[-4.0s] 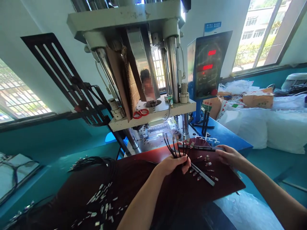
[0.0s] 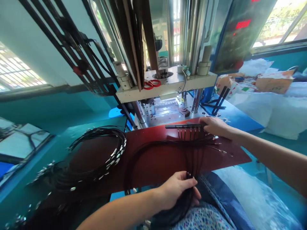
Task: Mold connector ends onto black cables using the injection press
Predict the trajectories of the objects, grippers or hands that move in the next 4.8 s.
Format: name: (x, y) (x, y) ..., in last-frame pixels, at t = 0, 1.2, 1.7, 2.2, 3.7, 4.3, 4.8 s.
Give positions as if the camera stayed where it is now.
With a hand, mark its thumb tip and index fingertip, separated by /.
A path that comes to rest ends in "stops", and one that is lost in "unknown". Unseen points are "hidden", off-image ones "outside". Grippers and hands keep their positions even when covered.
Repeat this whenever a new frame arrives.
bundle of black cables: (191, 169) (174, 128) (175, 131) (175, 131) (175, 132) stops
left hand: (198, 177)/(195, 182) (175, 117)/(176, 120) (163, 112)/(166, 108) (161, 110)/(164, 111) (162, 112)/(166, 111) (162, 113)/(165, 110) (163, 112)/(167, 108)

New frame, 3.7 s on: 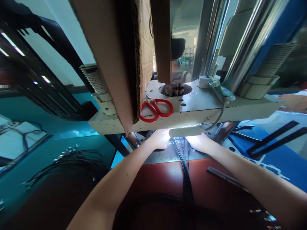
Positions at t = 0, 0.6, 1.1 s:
left hand: (168, 139)/(174, 138) (168, 139)/(173, 135) (169, 139)/(176, 132)

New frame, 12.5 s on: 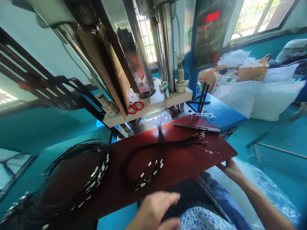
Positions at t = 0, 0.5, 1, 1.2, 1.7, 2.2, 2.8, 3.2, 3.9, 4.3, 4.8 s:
bundle of black cables: (178, 142) (182, 143) (185, 147) (186, 147) (191, 145) (193, 142) (184, 138) (186, 140) (188, 141) (186, 139) (187, 138)
left hand: (180, 202)/(183, 181) (189, 145)/(185, 142) (191, 149)/(187, 148) (189, 142)/(189, 145) (200, 136)/(200, 138) (207, 140)/(204, 144) (196, 133)/(193, 135) (200, 139)/(194, 141) (199, 141)/(196, 144) (194, 137)/(192, 139) (196, 137)/(194, 142)
right hand: (215, 159)/(214, 155) (234, 183)/(226, 168) (197, 132)/(191, 128) (199, 130)/(191, 126) (196, 131)/(188, 122) (194, 123)/(186, 127) (212, 131)/(208, 129) (203, 136)/(202, 139) (198, 135)/(192, 133) (202, 134)/(197, 129) (199, 136)/(195, 129)

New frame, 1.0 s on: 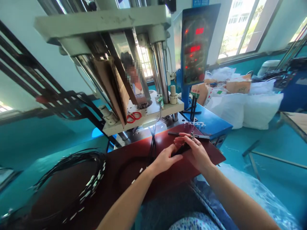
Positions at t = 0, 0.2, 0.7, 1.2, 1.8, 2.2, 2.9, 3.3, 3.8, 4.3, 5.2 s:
bundle of black cables: (177, 152) (178, 152) (182, 150) (184, 147) (177, 144) (178, 146) (180, 147) (179, 146) (179, 145) (176, 146) (175, 145)
long metal connector jig bar: (190, 135) (190, 135) (190, 135) (190, 135) (188, 135) (189, 134) (184, 133) (187, 134) (184, 133) (187, 134) (185, 135)
left hand: (182, 154)/(179, 153) (180, 147)/(181, 150) (189, 141)/(190, 144) (195, 145)/(194, 149) (187, 140)/(185, 142) (190, 144)/(185, 147) (190, 146)/(188, 150) (186, 143)/(184, 146) (187, 144)/(186, 148) (182, 137)/(183, 141) (181, 136)/(180, 141)
right hand: (186, 137)/(182, 134) (188, 136)/(181, 132) (185, 136)/(179, 129) (184, 130)/(178, 134) (203, 138)/(199, 137) (194, 142)/(193, 145) (189, 141)/(185, 140) (193, 141)/(189, 136) stops

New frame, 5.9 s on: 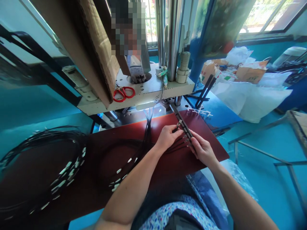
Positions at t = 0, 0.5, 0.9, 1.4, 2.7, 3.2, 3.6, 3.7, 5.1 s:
bundle of black cables: (147, 136) (147, 136) (147, 136) (147, 136) (147, 136) (147, 136) (147, 136) (147, 136) (142, 128)
bundle of black cables: (173, 137) (172, 138) (172, 139) (174, 141) (173, 141) (172, 141) (171, 140) (171, 141) (158, 141)
long metal connector jig bar: (184, 127) (189, 126) (188, 127) (187, 127) (185, 128) (186, 129) (185, 129) (186, 129) (181, 133)
left hand: (184, 130)/(181, 134) (182, 125)/(178, 127) (183, 128)/(178, 131) (181, 128)/(180, 128) (183, 125)/(178, 129) (179, 123)/(175, 126) (176, 120)/(174, 122) (172, 116)/(172, 121) (146, 111)/(142, 108)
right hand: (191, 137)/(187, 130) (197, 137)/(192, 129) (196, 137)/(191, 130) (196, 137)/(190, 130) (193, 138)/(188, 131) (194, 138)/(188, 131) (192, 138)/(187, 131) (193, 137)/(189, 131) (182, 135)/(183, 134)

